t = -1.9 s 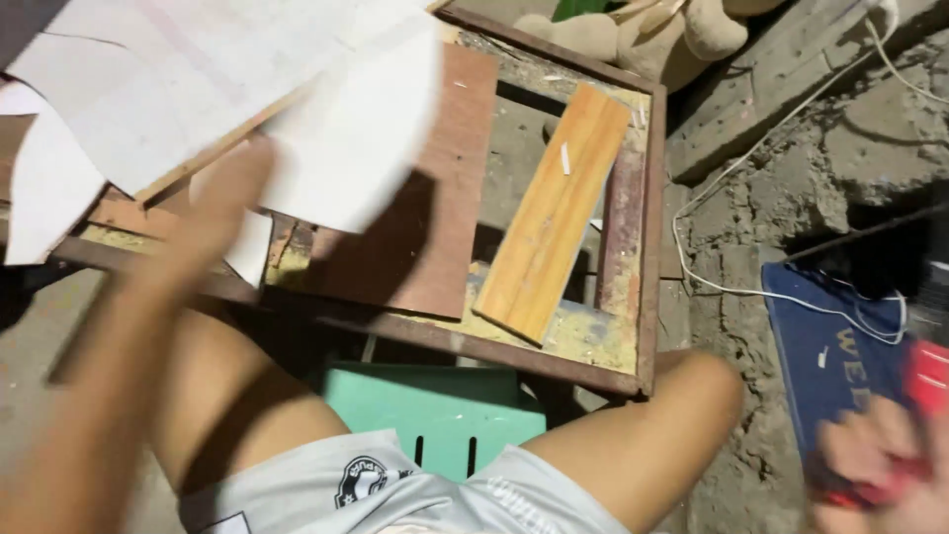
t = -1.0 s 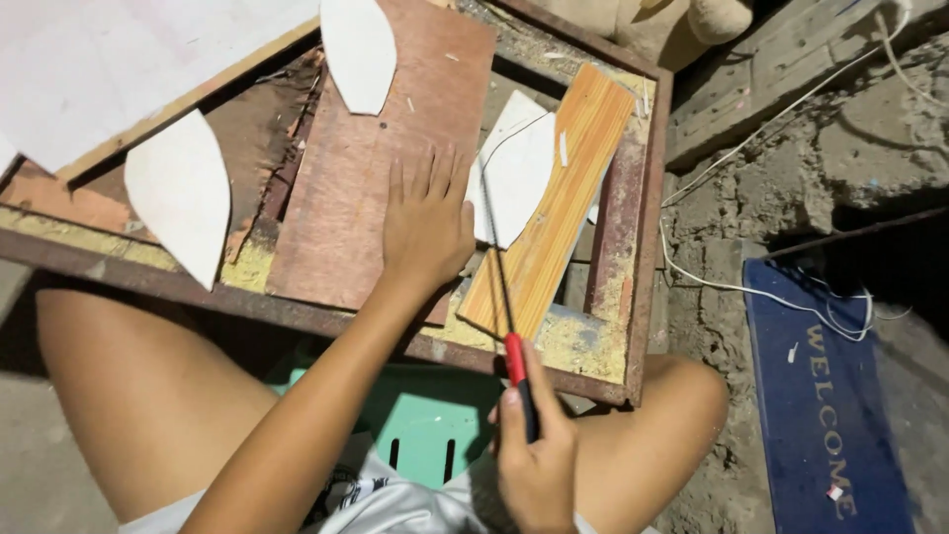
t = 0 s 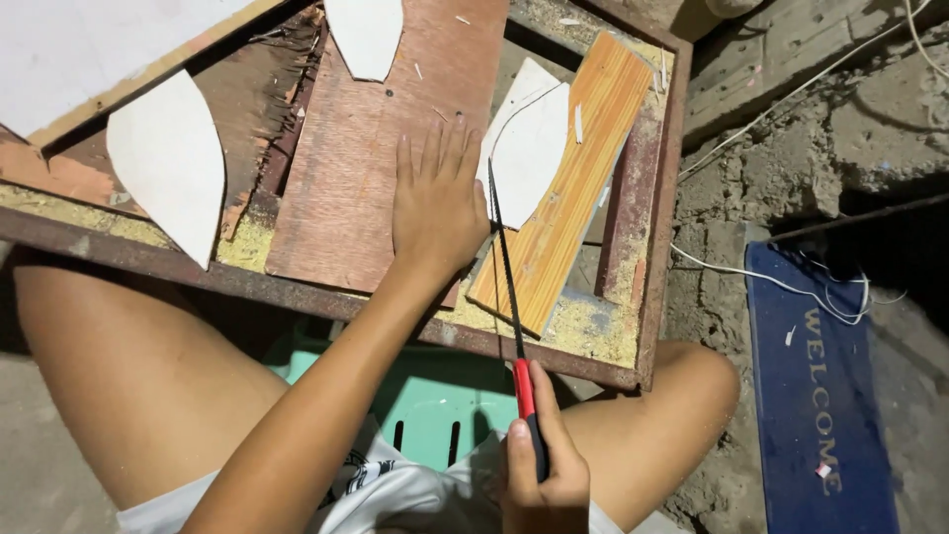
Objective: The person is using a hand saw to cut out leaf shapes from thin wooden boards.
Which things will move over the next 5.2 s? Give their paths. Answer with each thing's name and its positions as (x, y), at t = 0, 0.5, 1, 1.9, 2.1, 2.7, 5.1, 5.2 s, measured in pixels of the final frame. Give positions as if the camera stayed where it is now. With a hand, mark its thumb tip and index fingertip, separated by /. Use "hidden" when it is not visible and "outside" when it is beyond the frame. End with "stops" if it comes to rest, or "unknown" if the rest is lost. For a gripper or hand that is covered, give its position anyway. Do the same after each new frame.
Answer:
red-handled hand saw: (520, 353) (527, 339) (524, 331) (533, 304) (593, 301) (558, 351) hidden (597, 375)
white board with curved leaf cut: (525, 145) (523, 146) (517, 140) (524, 144) (519, 145) (522, 149) (537, 119) (542, 125)
left hand: (480, 183)/(474, 129) (479, 184)/(474, 129) (479, 190)/(472, 133) (482, 200)/(476, 142) (456, 137)/(471, 121) (494, 152)/(520, 115) (536, 116)/(527, 85) (507, 213)/(494, 184)
right hand: (522, 423)/(534, 365) (528, 410)/(542, 351) (530, 397)/(541, 337) (537, 369)/(550, 312) (589, 371)/(609, 310) (584, 419)/(575, 361) unknown

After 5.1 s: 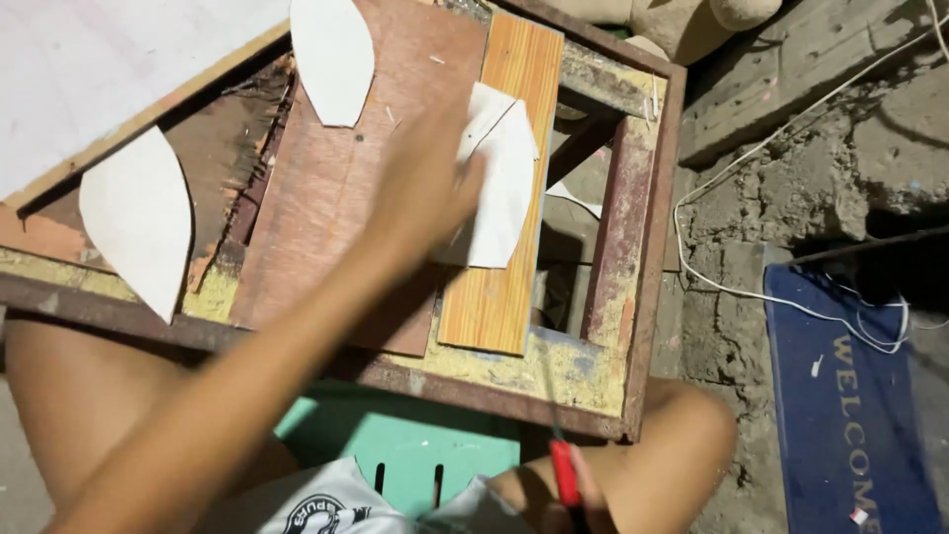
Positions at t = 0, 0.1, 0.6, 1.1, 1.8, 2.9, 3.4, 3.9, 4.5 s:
red-handled hand saw: hidden (580, 428) (583, 421) (587, 413) (568, 403) (572, 413) (557, 420) (539, 428) (519, 418)
white board with curved leaf cut: (494, 178) (493, 188) (493, 188) (493, 188) (493, 188) (496, 193) (484, 196) (497, 195) (488, 200)
left hand: (494, 173)/(488, 140) (460, 277)/(454, 242) (484, 379)/(434, 319) (492, 323)/(458, 289) (539, 310)/(501, 205) (468, 265)/(445, 255) (435, 253)/(428, 242) (451, 216)/(478, 164) (454, 236)/(501, 194)

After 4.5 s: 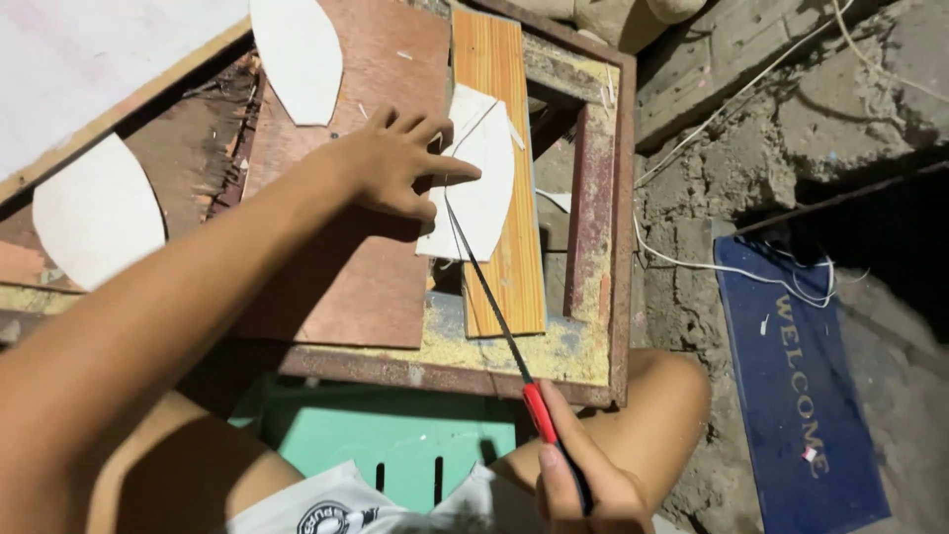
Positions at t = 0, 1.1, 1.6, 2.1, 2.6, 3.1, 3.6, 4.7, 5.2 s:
red-handled hand saw: (526, 378) (522, 331) (505, 287) (469, 248) (461, 252) (509, 277) (549, 321) (698, 304) (576, 283)
white board with curved leaf cut: (473, 178) (473, 183) (468, 180) (463, 175) (467, 170) (514, 170) (541, 250) (403, 207) (446, 176)
left hand: (441, 216)/(482, 173) (435, 234)/(500, 163) (432, 235)/(500, 164) (424, 242)/(498, 169) (412, 231)/(508, 134) (459, 247)/(445, 262) (433, 257)/(458, 290) (377, 251)/(389, 229) (423, 238)/(399, 211)
right hand: (564, 444)/(540, 382) (548, 378)/(542, 330) (521, 318)/(512, 277) (479, 272)/(476, 243) (461, 276)/(469, 248) (531, 326)/(528, 281) (623, 375)/(587, 332) (692, 336)/(699, 333) (558, 319)/(569, 280)

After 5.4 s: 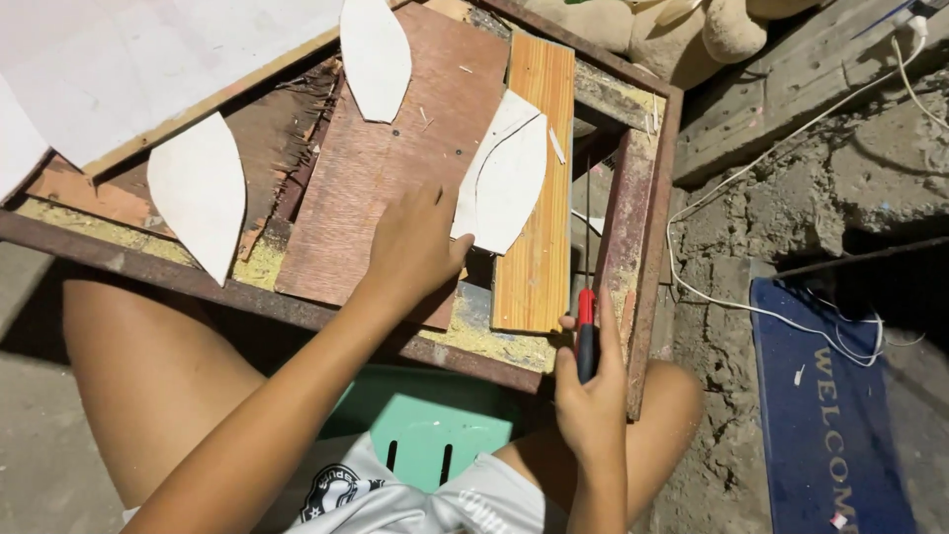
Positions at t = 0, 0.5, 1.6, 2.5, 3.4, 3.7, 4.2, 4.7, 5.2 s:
red-handled hand saw: (587, 288) (572, 302) (575, 365) (544, 365) (521, 369) (581, 349) (530, 300) (502, 262) (488, 234)
white board with curved leaf cut: (503, 175) (504, 177) (510, 176) (509, 180) (511, 201) (514, 201) (511, 202) (507, 205) (508, 188)
left hand: (468, 238)/(453, 205) (474, 247)/(457, 201) (456, 239)/(529, 180) (461, 226)/(525, 172) (465, 244)/(523, 188) (467, 250)/(524, 188) (467, 244)/(510, 192) (465, 248)/(515, 189) (461, 241)/(523, 154)
right hand: (565, 349)/(605, 286) (553, 361)/(575, 312) (580, 450)/(591, 383) (556, 437)/(543, 380) (533, 437)/(537, 368) (625, 407)/(605, 351) (556, 341)/(549, 304) (517, 296)/(516, 262) (492, 255)/(493, 230)

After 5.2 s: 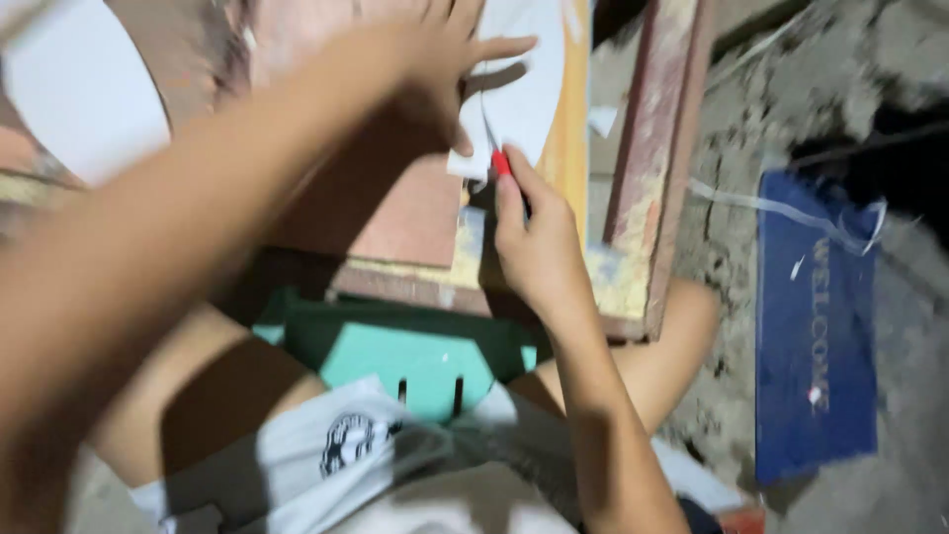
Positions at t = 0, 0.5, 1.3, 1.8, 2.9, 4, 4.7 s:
red-handled hand saw: (498, 153) (597, 245) (896, 336) (736, 291) (597, 331) (612, 314) (527, 219)
white board with curved leaf cut: (515, 86) (666, 101) (588, 258) (492, 87) (516, 86) (518, 100) (517, 121)
left hand: (461, 161)/(532, 37) (560, 235)/(532, 275) (493, 311)/(482, 347) (471, 176)/(446, 191) (475, 180)/(474, 94) (461, 177)/(517, 115) (446, 184)/(482, 128)
right hand: (506, 180)/(503, 146) (595, 330)/(618, 263) (855, 361)/(900, 360) (697, 351)/(698, 303) (627, 393)/(620, 332) (647, 387)/(631, 314) (543, 260)/(538, 222)

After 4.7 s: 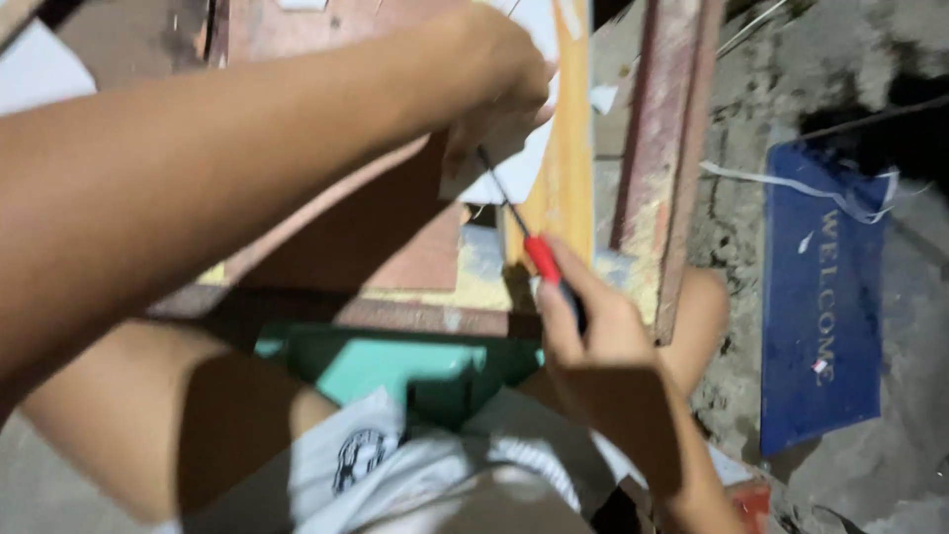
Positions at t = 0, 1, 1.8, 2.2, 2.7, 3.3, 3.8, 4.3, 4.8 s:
red-handled hand saw: (529, 237) (625, 283) (532, 198) (659, 133) outside (740, 205) (568, 183) (613, 223) (590, 381)
white board with curved leaf cut: (516, 119) (675, 123) (535, 42) (679, 80) (558, 28) (524, 112) (531, 128) (544, 127) (549, 127)
left hand: (442, 190)/(478, 124) (556, 201)/(531, 241) (442, 154)/(432, 182) (548, 135)/(513, 192) (477, 163)/(463, 206) (468, 186)/(424, 155) (484, 199)/(454, 140) (492, 206)/(463, 138) (496, 202)/(507, 105)
right hand: (547, 285)/(541, 238) (654, 360)/(629, 275) (552, 251)/(563, 262) (710, 179)/(729, 211) outside/(945, 197) (704, 268)/(709, 268) (514, 272)/(586, 244) (601, 299)/(622, 276) (614, 463)/(616, 388)

